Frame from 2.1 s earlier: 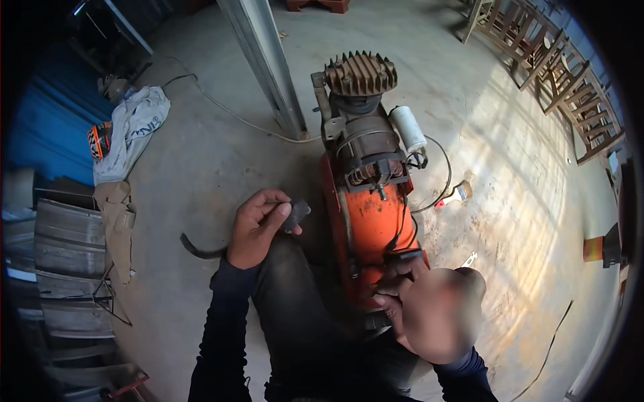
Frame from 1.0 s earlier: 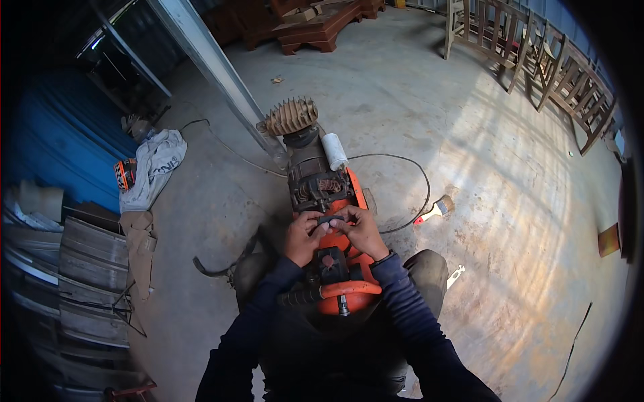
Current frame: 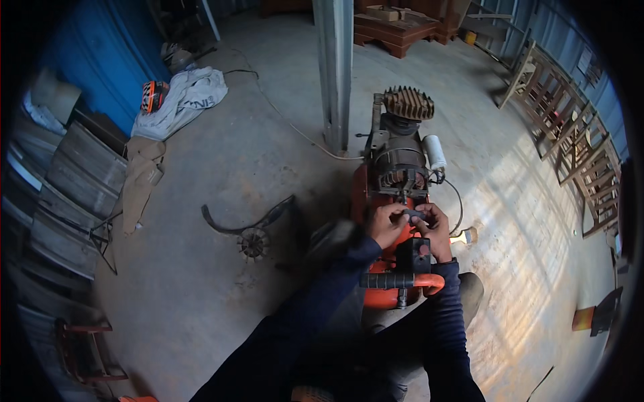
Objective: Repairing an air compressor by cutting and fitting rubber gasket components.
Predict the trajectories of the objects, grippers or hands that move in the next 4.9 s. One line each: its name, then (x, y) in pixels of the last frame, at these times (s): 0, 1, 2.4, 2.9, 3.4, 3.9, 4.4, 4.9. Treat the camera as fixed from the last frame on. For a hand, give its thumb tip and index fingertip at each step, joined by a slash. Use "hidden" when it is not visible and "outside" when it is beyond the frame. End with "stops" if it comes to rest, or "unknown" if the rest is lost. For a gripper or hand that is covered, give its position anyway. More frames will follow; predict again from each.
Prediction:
small dark rubber piece: (414, 213) (407, 221) (400, 203) (399, 200) (466, 224) (494, 279) (486, 303) hidden
long black rubber strip: (259, 224) (259, 224) (259, 224) (259, 224) (259, 224) (273, 212) (276, 207) (265, 218)
left hand: (405, 215)/(406, 210) (410, 222)/(410, 217) (396, 206)/(394, 200) (397, 203)/(395, 194) (325, 218)/(324, 220) (310, 232)/(303, 237) (313, 229)/(306, 230) (260, 221)/(258, 219)
right hand: (413, 215)/(414, 211) (422, 224)/(422, 222) (403, 206)/(401, 204) (402, 205)/(403, 195) (484, 236)/(479, 237) (514, 283)/(507, 280) (500, 311)/(494, 311) (487, 312)/(485, 308)

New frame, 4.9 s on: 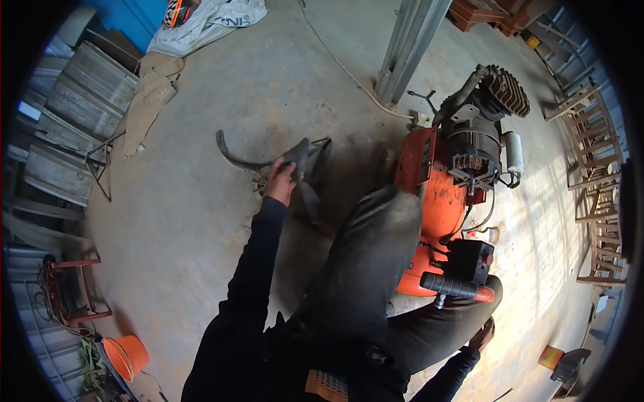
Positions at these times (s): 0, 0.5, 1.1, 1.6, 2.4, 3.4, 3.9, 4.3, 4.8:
long black rubber strip: (305, 161) (324, 121) (497, 205) (508, 289) (516, 297) (505, 280) (505, 277) (482, 261) (501, 249)
black-handled scissors: hidden (381, 368) (373, 366) (492, 357) (541, 348) (532, 348) (531, 348) (517, 345) (528, 357)
left hand: (296, 162)/(293, 159) (290, 78)/(286, 35) (525, 246)/(519, 222) (524, 295)/(523, 293) (521, 296)/(521, 306) (522, 295)/(521, 280) (502, 326)/(502, 320) (491, 260)/(493, 247) (509, 256)/(506, 244)
right hand: (490, 320)/(489, 315) (446, 351)/(442, 349) (352, 345)/(339, 349) (468, 357)/(468, 350) (516, 341)/(529, 335) (461, 349)/(457, 341) (457, 347)/(461, 337) (462, 339)/(451, 335) (467, 354)/(458, 345)

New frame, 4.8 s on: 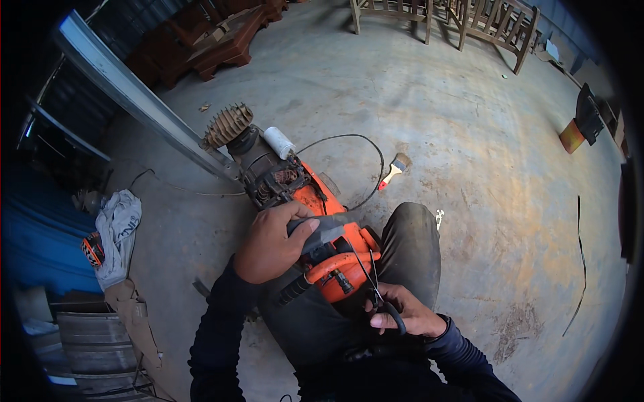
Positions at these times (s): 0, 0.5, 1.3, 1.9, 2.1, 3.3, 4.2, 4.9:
long black rubber strip: (307, 229) (322, 244) (324, 261) (320, 272) (324, 285) (299, 323) (302, 342) (326, 316)
black-handled scissors: (378, 296) (352, 273) (343, 287) (340, 298) (339, 311) (335, 318) (337, 336) (342, 320)
left hand: (313, 228)/(303, 223) (326, 239)/(325, 236) (322, 267)/(300, 245) (320, 282)/(318, 237) (323, 314)/(345, 298) (330, 333)/(332, 331) (328, 356)/(333, 354) (319, 323)/(315, 312)
right hand: (368, 321)/(373, 313) (339, 304)/(354, 286) (330, 324)/(356, 299) (337, 334)/(359, 316) (343, 348)/(352, 326) (378, 327)/(311, 330) (388, 340)/(303, 350) (337, 354)/(338, 308)

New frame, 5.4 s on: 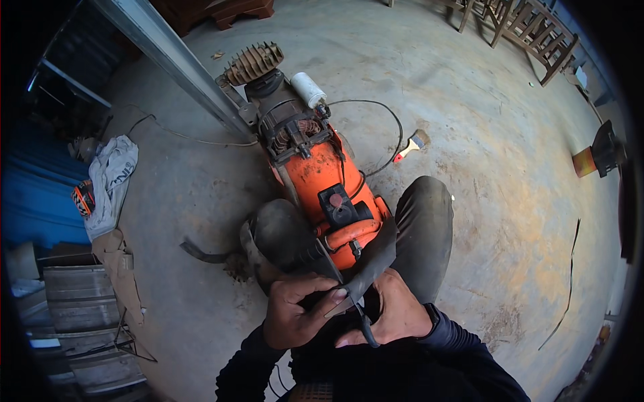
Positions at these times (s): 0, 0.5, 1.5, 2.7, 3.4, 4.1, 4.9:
long black rubber strip: (347, 291) (344, 282) (335, 298) (344, 288) hidden hidden hidden
black-handled scissors: (354, 301) (354, 293) (350, 313) (341, 307) (390, 310) (539, 349) (540, 352)
grey rubber sheet piece: hidden hidden hidden hidden (370, 227) (470, 268) (527, 354)
left hand: (341, 295)/(340, 288) (339, 289)/(344, 283) (338, 316)/(345, 303) (332, 313)/(337, 298) (330, 295)/(352, 213) (446, 276)/(472, 271) (543, 355)/(546, 343)
right hand: (342, 342)/(344, 286) (345, 335)/(352, 285) (367, 356)/(353, 329) (367, 330)/(335, 325) (414, 355)/(373, 326) (539, 356)/(531, 318) (528, 357)/(540, 345)

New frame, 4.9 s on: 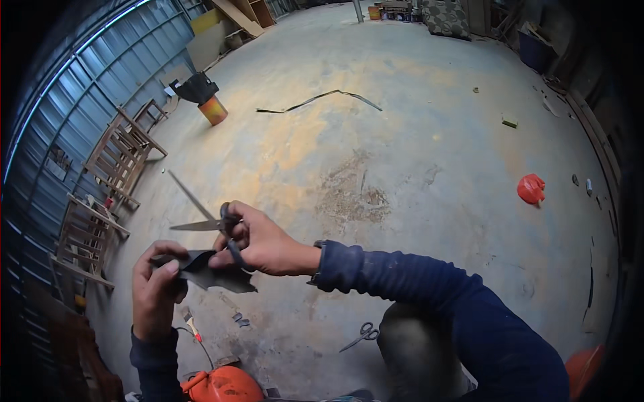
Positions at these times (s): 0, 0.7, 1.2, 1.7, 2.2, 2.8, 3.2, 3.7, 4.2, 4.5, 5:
black-handled scissors: (221, 224) (455, 155) (443, 306) (442, 310) (442, 303) (453, 286) (468, 286) (446, 291) (445, 293) (449, 287) (450, 288)
grey rubber sheet piece: (206, 270) (424, 161) (434, 268) (434, 282) (433, 280) (436, 279) (435, 274) (440, 276) stops
left hand: (170, 264)/(178, 251) (427, 158)/(425, 158) (434, 269)/(434, 270) (435, 294)/(433, 293) (436, 292)/(433, 292) (438, 279)/(438, 279) (436, 275)/(433, 273) (442, 278)/(439, 277) (442, 279)/(440, 279) (447, 282)/(445, 282) (448, 282)/(444, 279)
right hand: (212, 264)/(218, 229) (440, 165)/(442, 163) (438, 307)/(434, 317) (435, 313)/(436, 324) (435, 306)/(437, 318) (447, 294)/(450, 289) (458, 289)/(454, 294) (439, 294)/(440, 309) (437, 295)/(438, 311) (445, 285)/(440, 303) (445, 289)/(438, 306)

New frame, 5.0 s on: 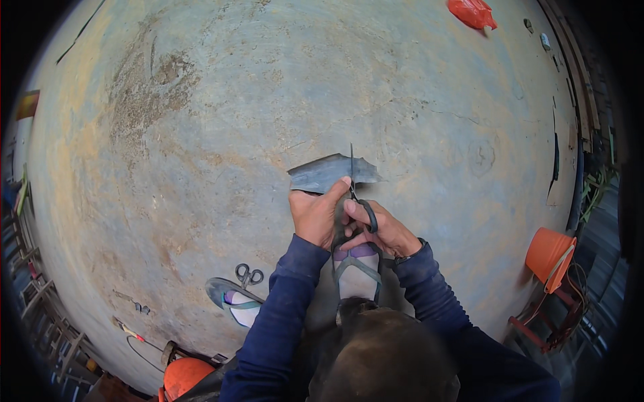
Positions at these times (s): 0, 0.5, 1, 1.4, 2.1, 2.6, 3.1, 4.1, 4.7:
black-handled scissors: (353, 193) (351, 194) (350, 195) (349, 197) (346, 195) (340, 194) (341, 192) (339, 189) (345, 184)
grey rubber sheet piece: (331, 173) (328, 166) (329, 168) (317, 169) (316, 168) (319, 163) (317, 165) (308, 168) (313, 174)
left hand: (346, 179)/(337, 172) (343, 175)/(335, 169) (339, 180)/(338, 186) (338, 181)/(337, 185) (329, 177)/(327, 177) (326, 169)/(326, 174) (329, 166)/(331, 175) (331, 171)/(331, 182) (334, 175)/(337, 182)
right hand: (342, 204)/(340, 225) (339, 203)/(342, 224) (337, 207)/(345, 228) (339, 207)/(347, 227) (331, 209)/(339, 223) (323, 204)/(334, 217) (323, 194)/(329, 212) (332, 193)/(334, 219) (342, 193)/(334, 209)

